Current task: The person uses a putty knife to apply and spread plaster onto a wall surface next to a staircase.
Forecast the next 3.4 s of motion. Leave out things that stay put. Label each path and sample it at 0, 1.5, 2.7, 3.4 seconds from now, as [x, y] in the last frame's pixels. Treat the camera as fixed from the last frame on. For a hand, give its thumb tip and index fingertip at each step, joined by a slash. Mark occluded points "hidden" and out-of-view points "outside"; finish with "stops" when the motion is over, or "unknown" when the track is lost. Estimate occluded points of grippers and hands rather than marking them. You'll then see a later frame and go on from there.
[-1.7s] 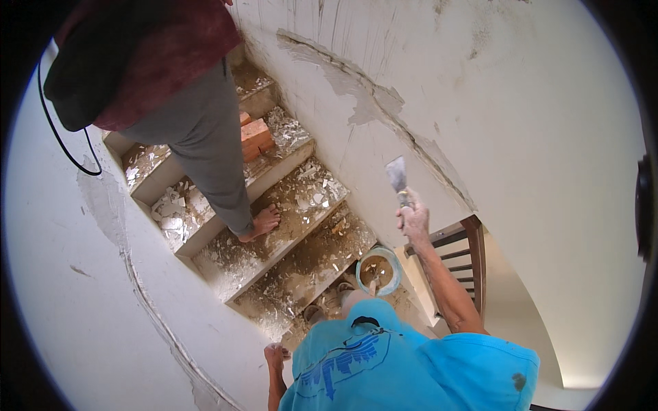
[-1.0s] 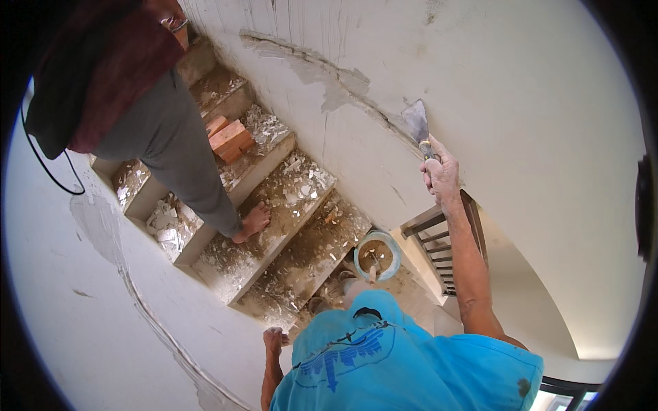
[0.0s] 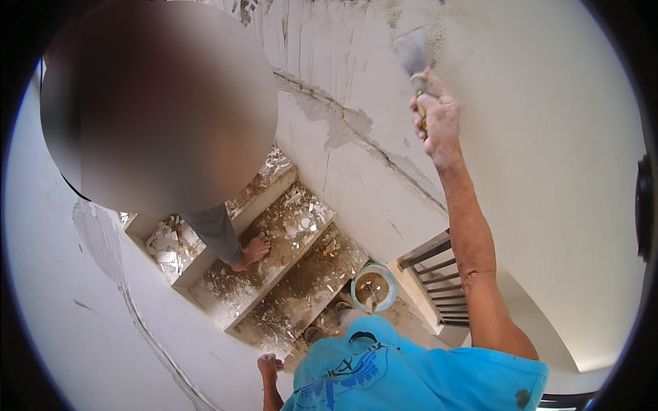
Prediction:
putty knife: [417, 74] [398, 212] [405, 170] [349, 245]
left hand: [274, 356]/[277, 357] [279, 365]/[283, 368] [278, 362]/[281, 365] [323, 274]/[329, 270]
right hand: [421, 107]/[417, 80] [402, 231]/[404, 226] [414, 185]/[417, 181] [356, 260]/[351, 262]

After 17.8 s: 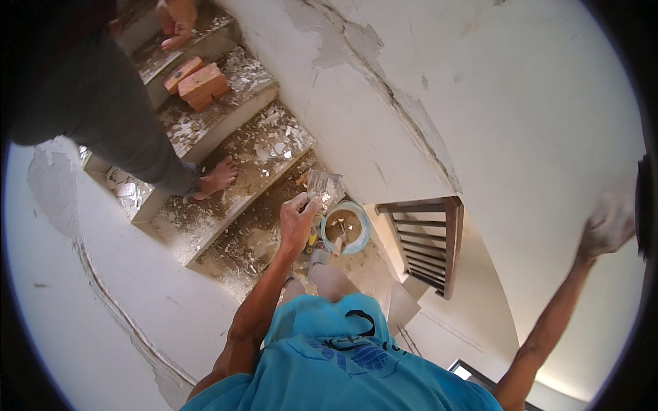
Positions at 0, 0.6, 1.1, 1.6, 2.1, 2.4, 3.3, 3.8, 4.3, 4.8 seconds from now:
putty knife: [320, 203] [303, 235] [422, 124] [412, 108] [407, 104] [412, 103] [408, 105] [409, 105] [408, 107] [405, 112]
left hand: [316, 200]/[314, 210] [294, 230]/[299, 225] [259, 269]/[262, 273] [250, 304]/[253, 306] [248, 301]/[251, 302] [248, 302]/[250, 303] [249, 310]/[251, 312] stops
right hand: [590, 198]/[606, 190] [326, 266]/[318, 264] [429, 157]/[439, 144] [427, 136]/[433, 131] [424, 133]/[432, 129] [424, 134]/[432, 131] [423, 132]/[430, 129] [423, 133]/[428, 132] [421, 136]/[427, 134] [419, 137]/[425, 138]

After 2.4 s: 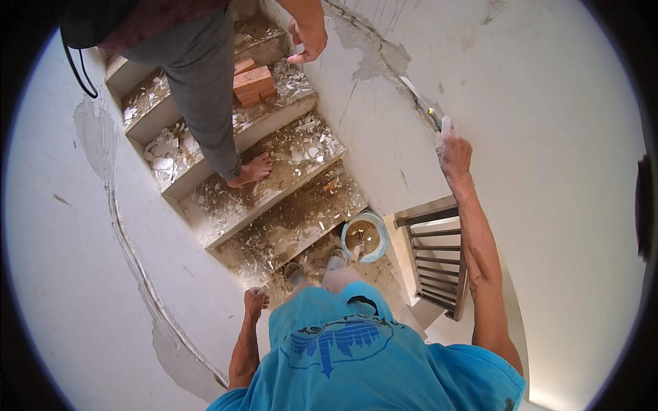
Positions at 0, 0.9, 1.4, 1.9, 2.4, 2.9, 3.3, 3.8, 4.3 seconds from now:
putty knife: [427, 107] [423, 109] [424, 109] [424, 111] [421, 115] [418, 124] [422, 108] [413, 104] [413, 110]
right hand: [436, 132]/[442, 129] [435, 130]/[441, 128] [436, 132]/[440, 131] [434, 134]/[439, 133] [432, 135]/[437, 136] [419, 149]/[416, 146] [420, 133]/[426, 129] [422, 125]/[424, 124] [418, 131]/[421, 124]

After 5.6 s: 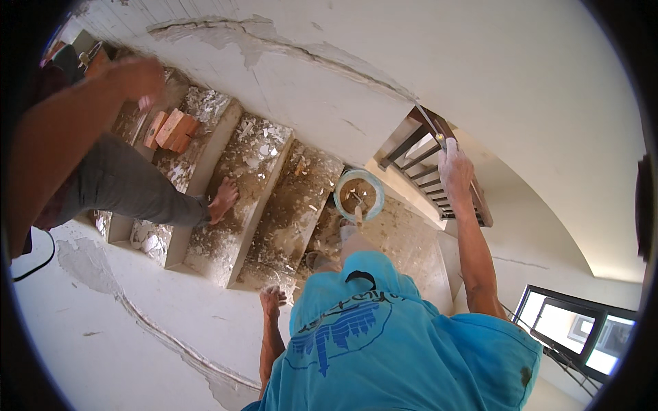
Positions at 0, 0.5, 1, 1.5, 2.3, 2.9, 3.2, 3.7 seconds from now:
putty knife: [435, 130] [438, 131] [439, 133] [439, 133] [429, 131] [347, 219] [319, 240] [314, 254]
left hand: [276, 287]/[279, 290] [275, 290]/[279, 292] [275, 290]/[279, 291] [276, 289]/[279, 291] [277, 286]/[279, 295] [276, 273]/[277, 273] [283, 252]/[278, 247] [290, 255]/[292, 257]
right hand: [442, 151]/[448, 145] [445, 149]/[451, 143] [447, 149]/[451, 141] [444, 150]/[449, 146] [439, 146]/[443, 138] [362, 224]/[360, 222] [337, 243]/[341, 243] [333, 257]/[336, 255]

